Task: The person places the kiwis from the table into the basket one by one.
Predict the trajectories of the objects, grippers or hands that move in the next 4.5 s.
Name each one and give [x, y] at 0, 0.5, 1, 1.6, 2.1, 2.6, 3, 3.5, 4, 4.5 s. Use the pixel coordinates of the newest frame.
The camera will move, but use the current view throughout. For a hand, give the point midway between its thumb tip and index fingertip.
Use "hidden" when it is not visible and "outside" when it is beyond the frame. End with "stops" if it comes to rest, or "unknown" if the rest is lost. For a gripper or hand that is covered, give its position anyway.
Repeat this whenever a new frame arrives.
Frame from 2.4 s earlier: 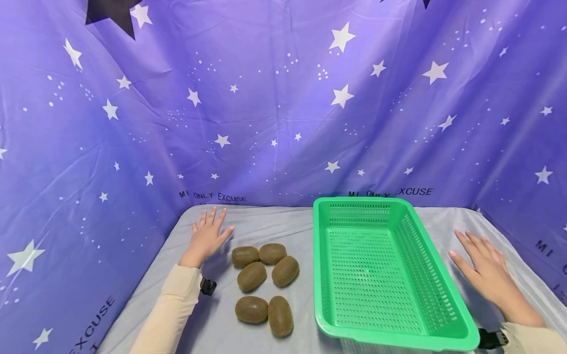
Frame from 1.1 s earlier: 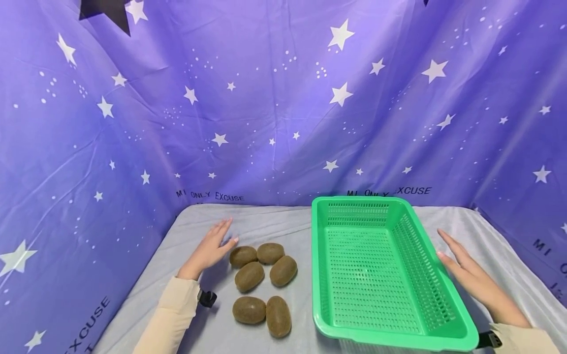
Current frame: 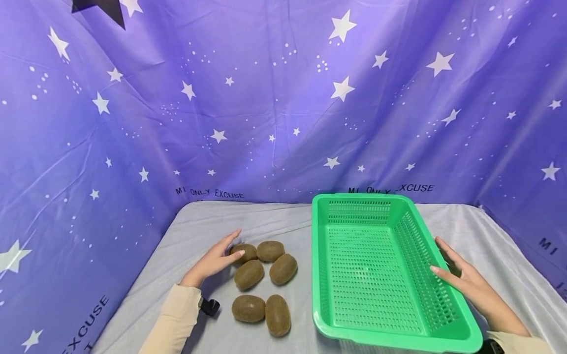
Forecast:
brown kiwi: [245, 254] [244, 254] [243, 254] [242, 253] [238, 251] [242, 245] [251, 240] [260, 240] [276, 237] [297, 236]
left hand: [244, 241] [248, 247] [248, 253] [248, 252] [243, 249] [247, 244] [254, 240] [263, 238] [280, 235] [300, 233]

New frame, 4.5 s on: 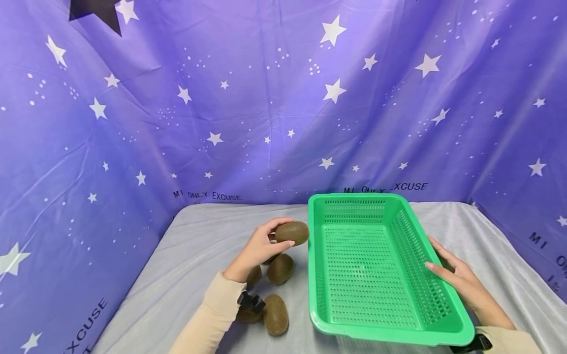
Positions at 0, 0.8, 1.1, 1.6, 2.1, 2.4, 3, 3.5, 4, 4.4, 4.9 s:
brown kiwi: [292, 233] [308, 229] [315, 229] [323, 233] [371, 299] stops
left hand: [297, 233] [313, 228] [321, 229] [331, 232] [328, 234] [319, 234] [294, 235] [276, 239] [266, 243] [263, 246] [256, 253]

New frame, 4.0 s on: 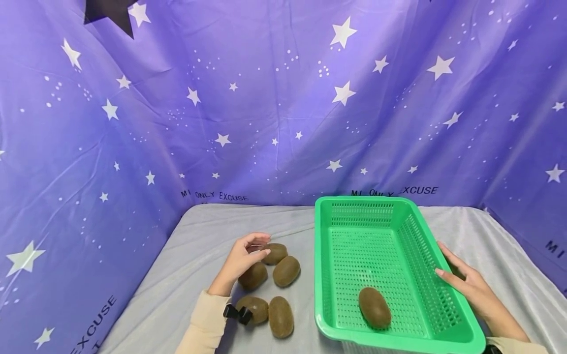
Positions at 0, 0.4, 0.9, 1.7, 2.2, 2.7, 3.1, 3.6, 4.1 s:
left hand: [273, 245] [270, 248] [262, 254] [259, 267] [259, 273] [258, 276] [258, 276] [258, 275] [259, 270]

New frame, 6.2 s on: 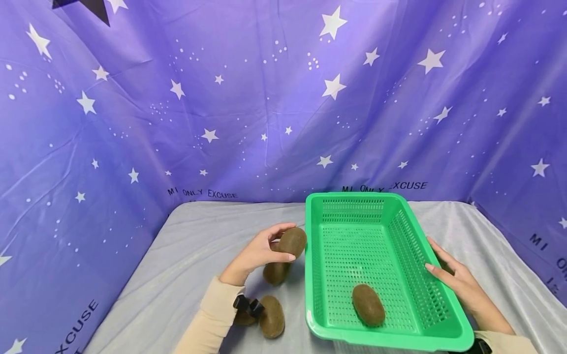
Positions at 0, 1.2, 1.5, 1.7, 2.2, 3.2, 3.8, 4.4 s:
brown kiwi: [292, 243] [317, 240] [318, 240] [336, 234] stops
left hand: [300, 242] [325, 237] [326, 236] [325, 237] [312, 236] [280, 236] [267, 239] [258, 243]

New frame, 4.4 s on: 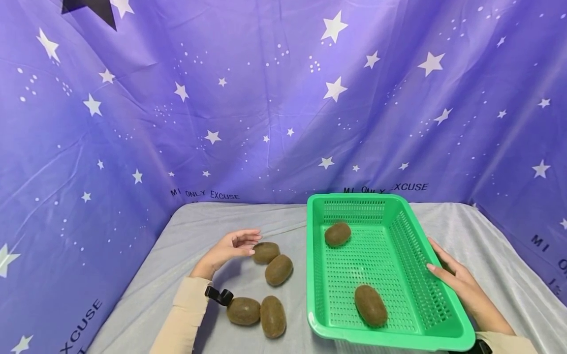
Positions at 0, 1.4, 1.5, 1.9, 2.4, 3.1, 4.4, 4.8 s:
brown kiwi: [267, 253] [266, 251] [266, 251] [266, 252] [266, 253] [262, 250] [277, 239] [286, 240]
left hand: [260, 243] [263, 249] [263, 251] [265, 251] [264, 254] [261, 250] [275, 240] [284, 241]

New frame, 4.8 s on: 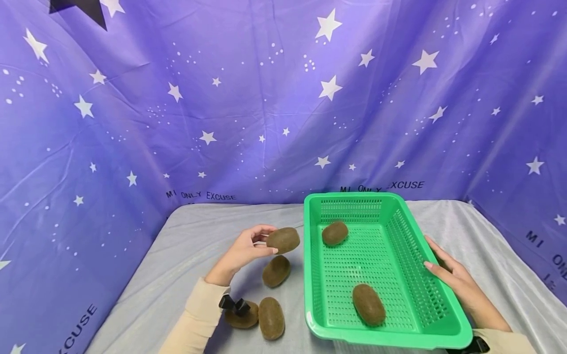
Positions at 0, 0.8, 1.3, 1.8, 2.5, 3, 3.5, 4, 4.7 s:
brown kiwi: [283, 241] [301, 242] [313, 243] [318, 243] [356, 274] stops
left hand: [281, 242] [300, 243] [311, 243] [316, 243] [312, 248] [301, 248] [284, 255] [277, 266] [262, 284]

